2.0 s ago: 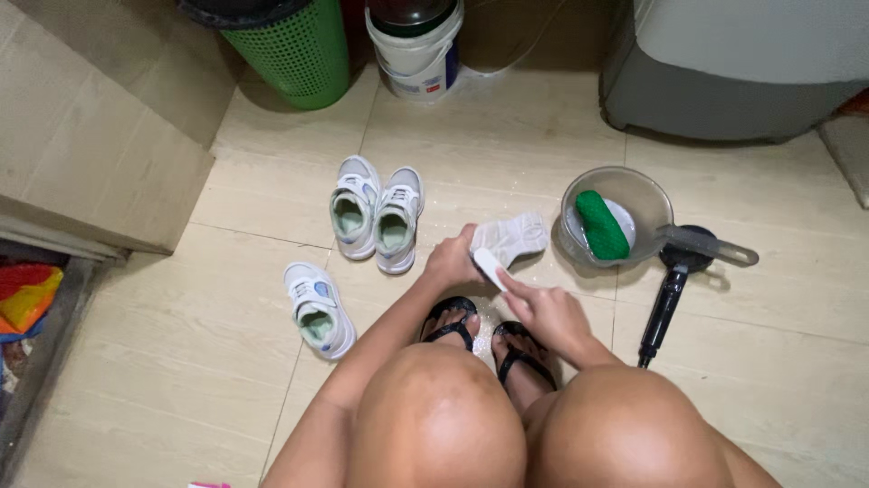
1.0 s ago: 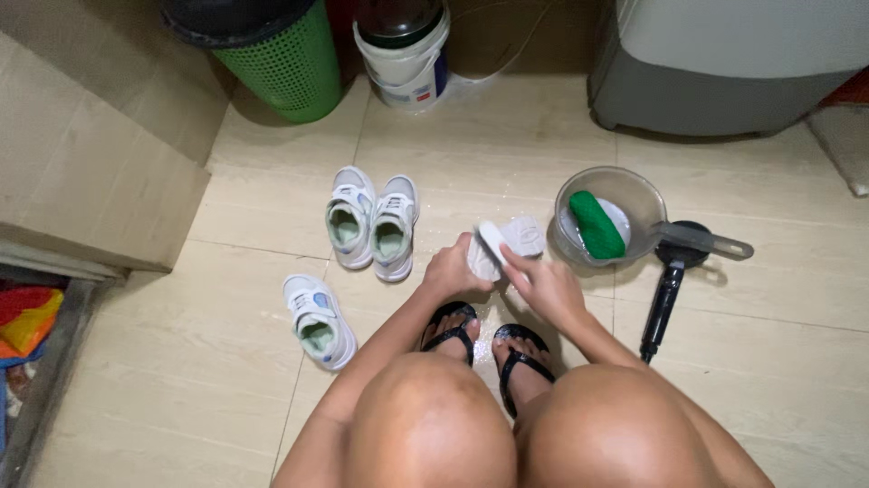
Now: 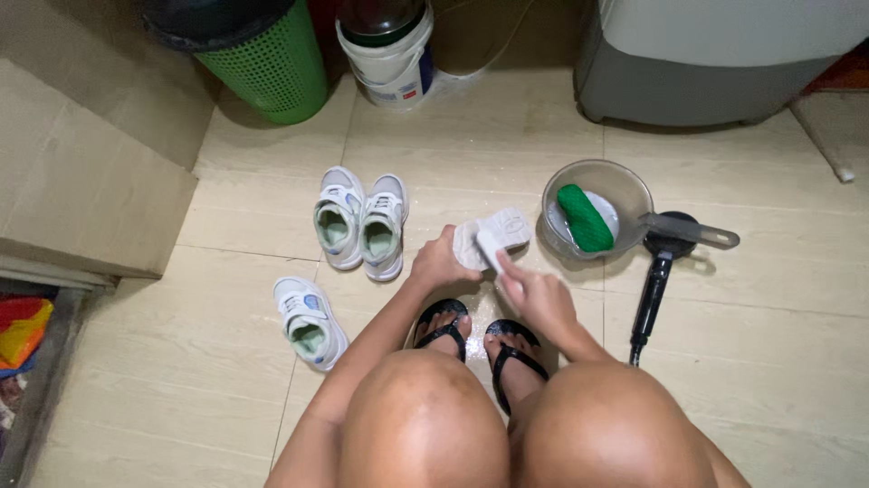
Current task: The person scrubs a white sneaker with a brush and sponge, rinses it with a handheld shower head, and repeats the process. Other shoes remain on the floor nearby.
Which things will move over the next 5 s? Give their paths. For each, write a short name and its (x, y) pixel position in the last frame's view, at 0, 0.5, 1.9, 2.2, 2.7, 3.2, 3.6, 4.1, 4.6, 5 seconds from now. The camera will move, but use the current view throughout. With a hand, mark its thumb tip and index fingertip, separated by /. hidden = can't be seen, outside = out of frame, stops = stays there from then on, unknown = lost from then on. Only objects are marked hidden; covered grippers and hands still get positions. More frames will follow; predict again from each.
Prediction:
white scrubbing brush: (493, 252) (493, 280) (477, 265) (498, 272) (474, 259) (495, 270) (495, 273) (531, 246) (507, 240) (534, 236)
left hand: (477, 280)/(453, 234) (475, 281)/(454, 237) (474, 280)/(458, 229) (472, 281)/(458, 235) (473, 285)/(463, 237) (473, 284)/(462, 237) (473, 287)/(463, 238) (468, 285)/(455, 239) (462, 288)/(452, 240) (460, 291)/(451, 242)
right hand: (505, 285)/(501, 260) (503, 293)/(497, 268) (489, 293)/(483, 266) (510, 296)/(504, 272) (497, 291)/(488, 266) (504, 293)/(496, 267) (504, 292)/(497, 267) (532, 270)/(533, 250) (523, 258)/(523, 249) (535, 256)/(534, 242)

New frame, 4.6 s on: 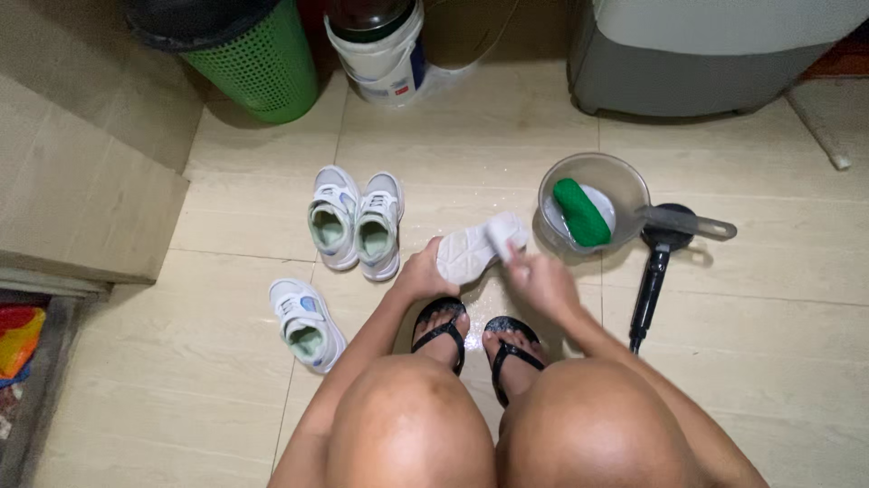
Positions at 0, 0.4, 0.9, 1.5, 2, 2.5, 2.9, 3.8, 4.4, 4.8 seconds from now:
white scrubbing brush: (502, 243) (530, 238) (509, 248) (513, 248) (495, 251) (536, 246) (522, 246) (504, 245) (476, 262) (504, 265)
right hand: (519, 260)/(518, 252) (531, 258)/(530, 244) (520, 265)/(516, 260) (530, 273)/(524, 266) (509, 268)/(510, 247) (529, 274)/(527, 258) (519, 276)/(517, 275) (513, 267)/(510, 259) (493, 275)/(489, 252) (509, 282)/(507, 259)

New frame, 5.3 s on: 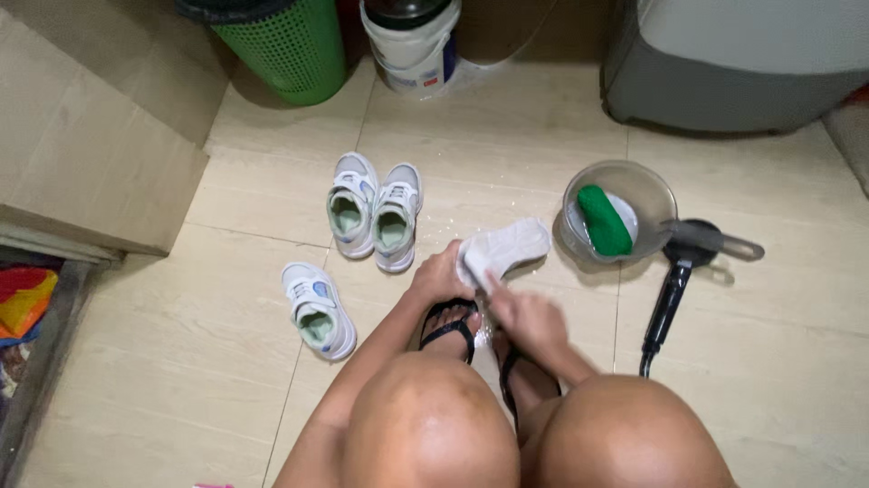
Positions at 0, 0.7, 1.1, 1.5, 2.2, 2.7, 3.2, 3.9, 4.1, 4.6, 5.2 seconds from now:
white scrubbing brush: (481, 272) (488, 242) (483, 232) (477, 261) (508, 231) (495, 262) (546, 233) (510, 233) (519, 225) (494, 236) (511, 240)
left hand: (471, 298)/(462, 246) (471, 297)/(462, 247) (474, 297)/(463, 244) (475, 298)/(460, 244) (482, 289)/(473, 243) (481, 291)/(469, 258) (488, 286)/(478, 218) (484, 285)/(471, 223) (482, 286)/(473, 225) (486, 288)/(463, 239) (487, 280)/(459, 244)
right hand: (499, 303)/(493, 271) (495, 276)/(490, 250) (492, 267)/(488, 241) (493, 293)/(485, 268) (511, 270)/(511, 252) (510, 278)/(509, 251) (541, 262)/(543, 251) (519, 251)/(516, 246) (529, 239)/(531, 245) (512, 263)/(510, 243) (520, 259)/(521, 254)

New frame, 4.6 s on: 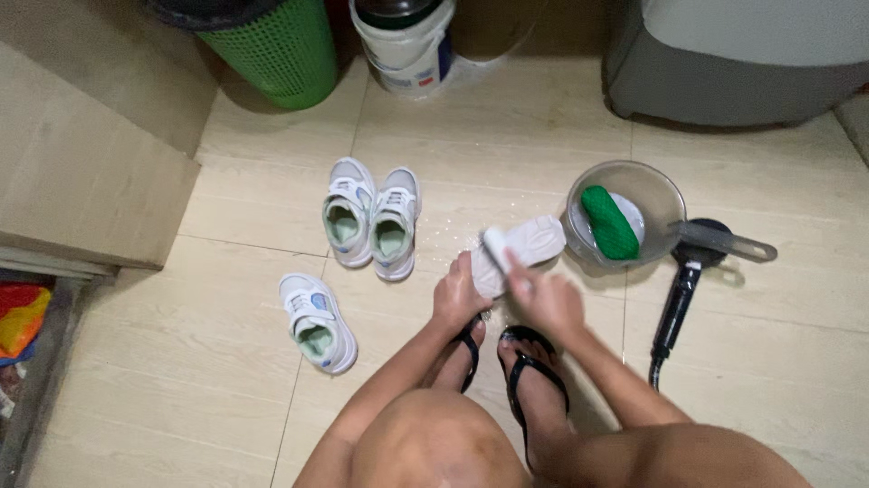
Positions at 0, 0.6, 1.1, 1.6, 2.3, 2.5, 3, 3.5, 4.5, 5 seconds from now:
white scrubbing brush: (498, 251) (516, 254) (489, 275) (523, 250) (483, 271) (560, 231) (527, 252) (498, 275) (550, 213) (532, 222)
left hand: (492, 303)/(467, 253) (493, 295)/(463, 258) (490, 303)/(459, 267) (488, 302)/(458, 269) (487, 304)/(460, 266) (485, 304)/(459, 268) (486, 304)/(455, 268) (487, 312)/(445, 252) (494, 288)/(472, 237) (496, 292)/(475, 244)
right hand: (518, 279)/(515, 257) (526, 274)/(527, 268) (515, 294)/(511, 272) (531, 276)/(530, 267) (506, 289)/(500, 260) (549, 262)/(548, 256) (536, 277)/(535, 254) (517, 291)/(513, 263) (551, 238)/(553, 216) (536, 248)/(537, 223)

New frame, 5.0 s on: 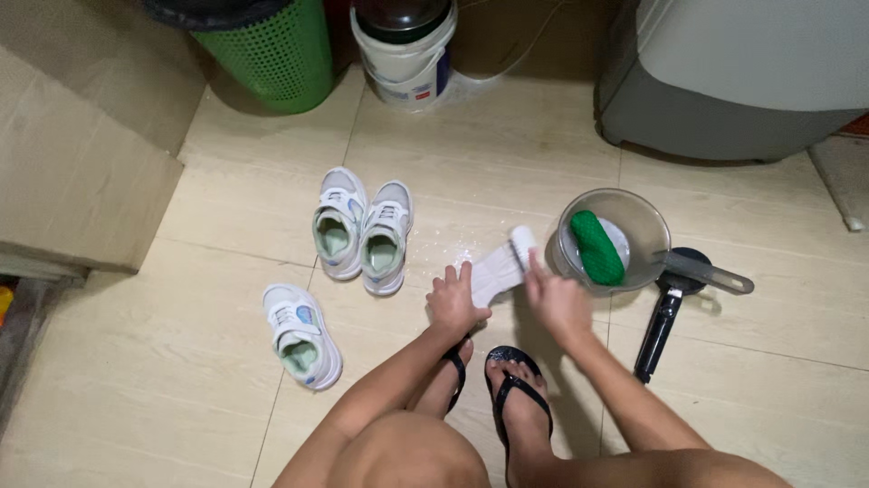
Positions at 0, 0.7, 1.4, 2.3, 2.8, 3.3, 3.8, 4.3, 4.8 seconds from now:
white scrubbing brush: (525, 249) (515, 263) (515, 265) (529, 254) (497, 282) (539, 268) (485, 298) (522, 263) (482, 293)
right hand: (528, 276)/(530, 251) (520, 287)/(516, 264) (519, 296)/(515, 271) (519, 284)/(518, 260) (515, 300)/(511, 271) (530, 306)/(529, 283) (512, 314)/(503, 287) (522, 298)/(521, 274) (505, 312)/(502, 297)

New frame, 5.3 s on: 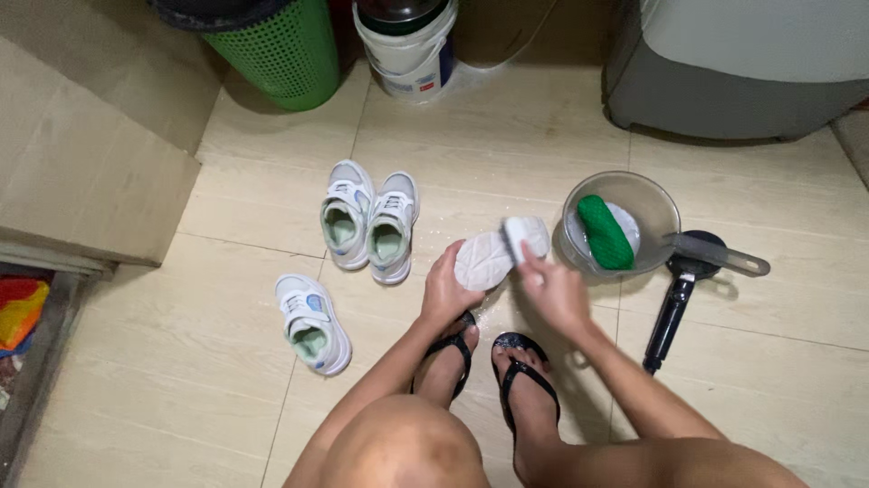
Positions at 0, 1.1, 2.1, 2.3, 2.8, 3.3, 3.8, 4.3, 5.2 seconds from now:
white sneaker: (498, 253) (507, 253) (509, 259) (514, 254) (517, 256) (515, 256) (514, 257) (506, 260) (507, 225)
white scrubbing brush: (519, 241) (495, 266) (511, 230) (505, 257) (505, 278) (501, 288) (499, 275) (553, 250) (517, 277)
left hand: (486, 285)/(461, 238) (487, 290)/(466, 237) (492, 300)/(474, 244) (496, 292)/(470, 242) (495, 295)/(470, 245) (495, 294)/(469, 247) (494, 295)/(472, 246) (489, 295)/(470, 248) (505, 276)/(475, 219)
right hand: (515, 279)/(510, 269) (507, 287)/(505, 255) (514, 261)/(515, 236) (510, 287)/(509, 259) (509, 307)/(508, 276) (510, 313)/(505, 280) (517, 306)/(513, 277) (540, 282)/(544, 263) (522, 300)/(522, 278)

